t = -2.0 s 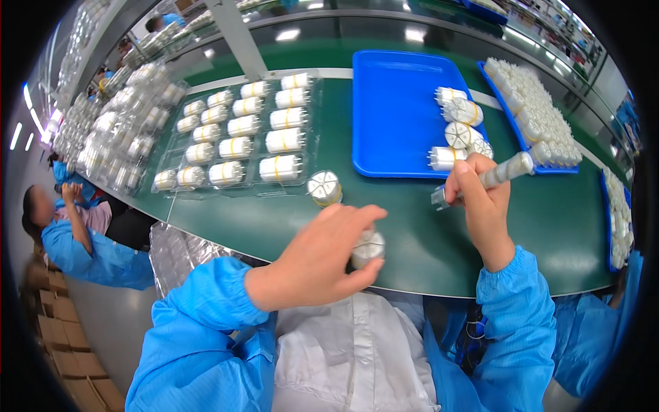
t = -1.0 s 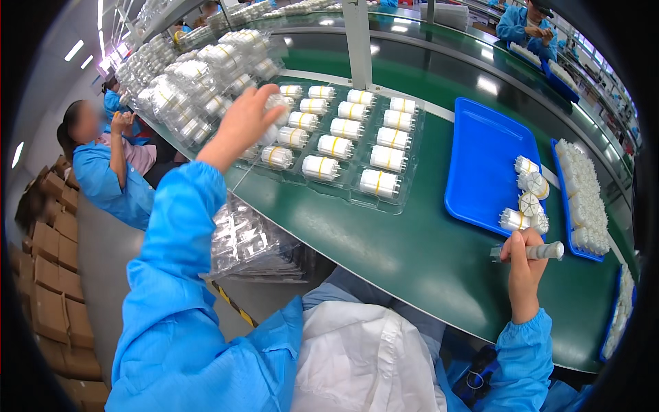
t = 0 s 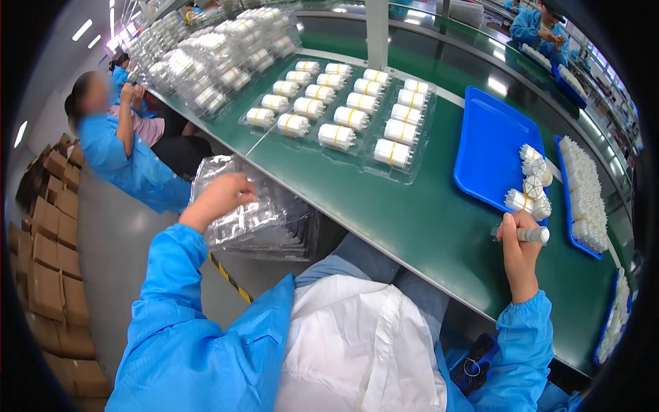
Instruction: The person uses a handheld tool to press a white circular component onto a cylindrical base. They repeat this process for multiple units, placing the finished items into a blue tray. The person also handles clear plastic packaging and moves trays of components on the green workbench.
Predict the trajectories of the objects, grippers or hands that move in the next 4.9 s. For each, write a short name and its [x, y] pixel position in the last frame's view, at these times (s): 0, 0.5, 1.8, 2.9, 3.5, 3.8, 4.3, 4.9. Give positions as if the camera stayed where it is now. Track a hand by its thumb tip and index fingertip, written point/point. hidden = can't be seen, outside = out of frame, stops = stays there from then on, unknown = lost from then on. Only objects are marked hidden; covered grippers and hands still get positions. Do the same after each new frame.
tape-wrapped handheld tool: [523, 235] [527, 226] [525, 230] [517, 238] [505, 243] [508, 252] [517, 242] [514, 248]
clear plastic blister tray: [247, 201] [239, 202] [225, 194] [153, 170] [343, 100] [349, 104] stops
left hand: [254, 196]/[252, 187] [258, 229]/[258, 224] [233, 201]/[235, 197] [114, 211]/[112, 192] [341, 133]/[361, 118] [305, 163]/[300, 142] [249, 230]/[259, 217] [264, 222]/[260, 222]
right hand: [507, 214]/[507, 234] [510, 207]/[508, 229] [506, 212]/[505, 232] [495, 220]/[496, 237] [485, 227]/[493, 243] [487, 232]/[494, 247] [498, 224]/[499, 242] [489, 230]/[496, 245]

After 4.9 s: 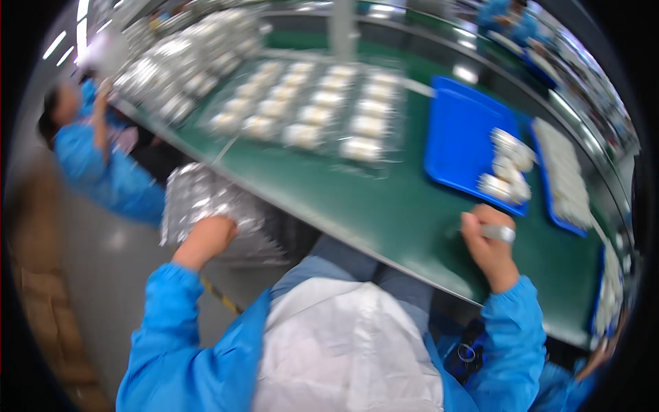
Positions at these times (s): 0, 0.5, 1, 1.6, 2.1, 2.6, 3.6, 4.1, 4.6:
tape-wrapped handheld tool: [492, 232] [475, 230] [536, 206] [529, 211] [536, 214] [538, 206] [527, 214] [524, 216] [521, 221]
rubber-banded white cylindrical bundle: [505, 168] [506, 166] [463, 185] [464, 214] [467, 214] [466, 212] [468, 216] [466, 216] [397, 127]
left hand: [237, 230]/[233, 231] [501, 173]/[504, 158] [462, 196]/[481, 173] [460, 231]/[477, 201] [459, 229]/[481, 194] [459, 226]/[478, 198] [455, 225]/[478, 193] [458, 233]/[474, 199] [384, 146]/[408, 114]
right hand: [464, 216]/[474, 230] [455, 219]/[466, 219] [509, 196]/[505, 205] [504, 197]/[501, 212] [512, 196]/[508, 213] [519, 190]/[512, 208] [503, 198]/[500, 214] [499, 199]/[498, 214] [498, 205]/[496, 217]

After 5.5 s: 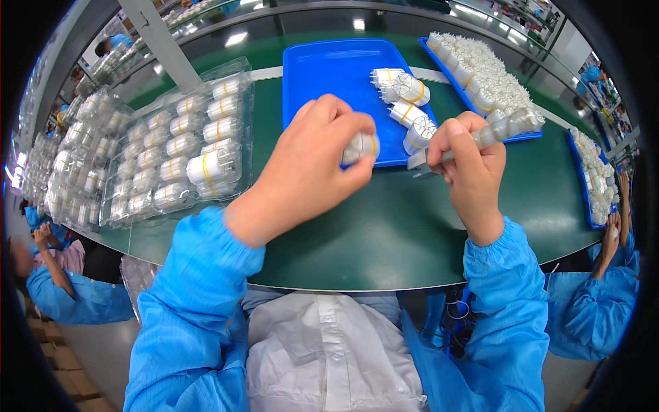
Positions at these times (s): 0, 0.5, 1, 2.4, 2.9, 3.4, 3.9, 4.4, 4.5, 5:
tape-wrapped handheld tool: [476, 141] [441, 177] [448, 168] [438, 177] [438, 175] [449, 168] [483, 141] [502, 123] [498, 122] [459, 163]
rubber-banded white cylindrical bundle: [359, 147] [361, 205] [364, 202] [364, 202] [365, 204] [196, 164] [165, 185] stops
rubber-banded white cylindrical bundle: [420, 135] [420, 135] [420, 135] [420, 135] [420, 135] [420, 135] [420, 135] [421, 130] [425, 135] [368, 196]
left hand: [368, 164]/[367, 131] [369, 226]/[371, 187] [365, 222]/[371, 177] [362, 216]/[368, 168] [366, 222]/[367, 175] [200, 188]/[193, 143] [253, 139]/[264, 113] [405, 140]/[419, 109] [419, 147]/[429, 115] [374, 218]/[377, 177]
right hand: [448, 124]/[445, 147] [394, 172]/[400, 191] [407, 158]/[413, 182] [392, 172]/[401, 190] [392, 171]/[401, 190] [420, 154]/[419, 175] [451, 122]/[446, 144] [486, 100]/[476, 121] [482, 100]/[474, 121] [420, 151]/[421, 174]

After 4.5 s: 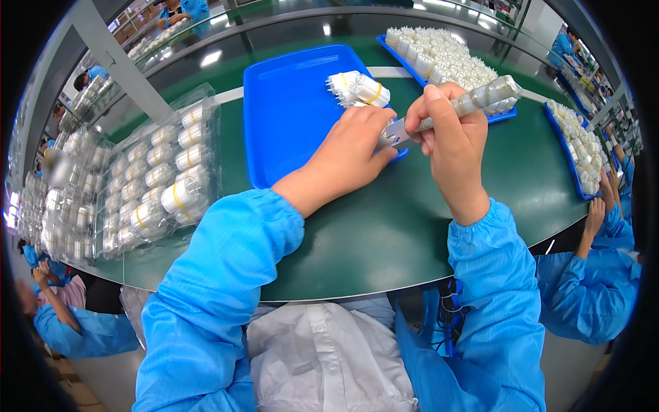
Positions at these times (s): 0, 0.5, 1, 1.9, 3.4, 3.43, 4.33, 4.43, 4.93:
tape-wrapped handheld tool: [453, 109] [412, 159] [410, 161] [398, 163] [418, 155] [410, 158] [316, 198] [326, 193] [310, 192]
rubber-banded white cylindrical bundle: [385, 135] [329, 203] [329, 205] [329, 207] [248, 210] [206, 208] hidden hidden hidden
rubber-banded white cylindrical bundle: [372, 92] [372, 92] [372, 92] [372, 92] [372, 92] [372, 92] [372, 92] [372, 92] [348, 85]
left hand: [383, 148]/[389, 114] [343, 224]/[339, 183] [341, 221]/[339, 180] [339, 220]/[335, 175] [278, 227]/[268, 182] [241, 219]/[226, 176] [226, 100]/[247, 65] [313, 82]/[337, 52] [324, 95]/[331, 70]
right hand: [432, 89]/[427, 112] [370, 153]/[375, 175] [366, 157]/[373, 179] [355, 164]/[368, 183] [389, 143]/[393, 164] [383, 148]/[389, 168] [317, 205]/[335, 201] [322, 205]/[339, 199] [322, 208]/[333, 197]

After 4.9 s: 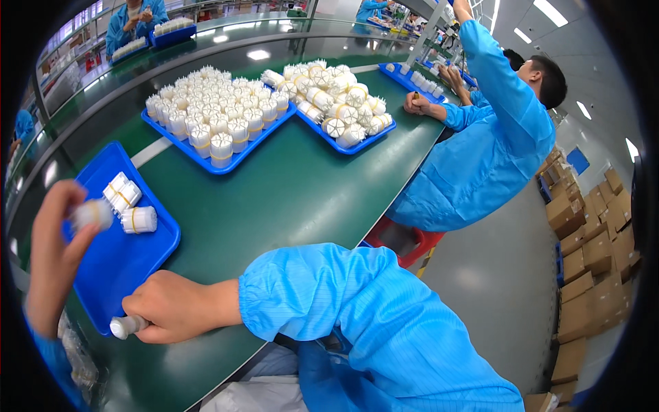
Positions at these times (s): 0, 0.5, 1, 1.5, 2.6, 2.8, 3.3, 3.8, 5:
tape-wrapped handheld tool: [128, 325] [127, 309] [125, 307] [120, 307] [138, 306] [137, 305] [133, 302] [139, 305] [150, 311]
rubber-banded white cylindrical bundle: [92, 215] [137, 353] [133, 344] [135, 344] [145, 339] stops
left hand: [85, 235]/[76, 208] [151, 362]/[143, 341] [146, 355]/[122, 330] [149, 354]/[121, 329] [164, 350]/[121, 313] [167, 352]/[131, 321] [162, 352]/[130, 321] [162, 349]/[129, 317] [162, 349]/[125, 314]
right hand: [146, 332]/[146, 318] [134, 325]/[145, 315] [130, 324]/[143, 315] [128, 323]/[140, 315] [119, 319]/[140, 330] [118, 322]/[141, 332] [114, 313]/[135, 326] [117, 316]/[139, 328] [125, 328]/[148, 332]

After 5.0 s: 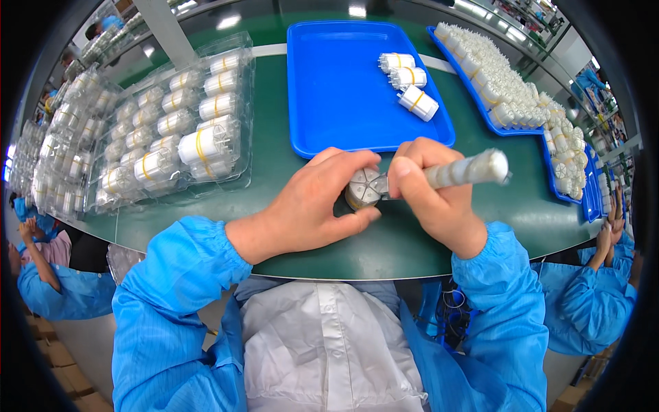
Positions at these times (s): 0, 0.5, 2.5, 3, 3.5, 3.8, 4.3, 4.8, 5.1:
tape-wrapped handheld tool: [443, 176] [451, 156] [365, 138] [355, 106] [346, 119] [356, 132] [368, 197] [379, 198] [385, 199]
right hand: [392, 165]/[405, 187] [405, 149]/[413, 175] [363, 154]/[370, 159] [360, 143]/[368, 138] [358, 161]/[360, 153] [369, 167]/[362, 155] [514, 293]/[514, 290] [506, 353]/[498, 356] [469, 353]/[456, 355]

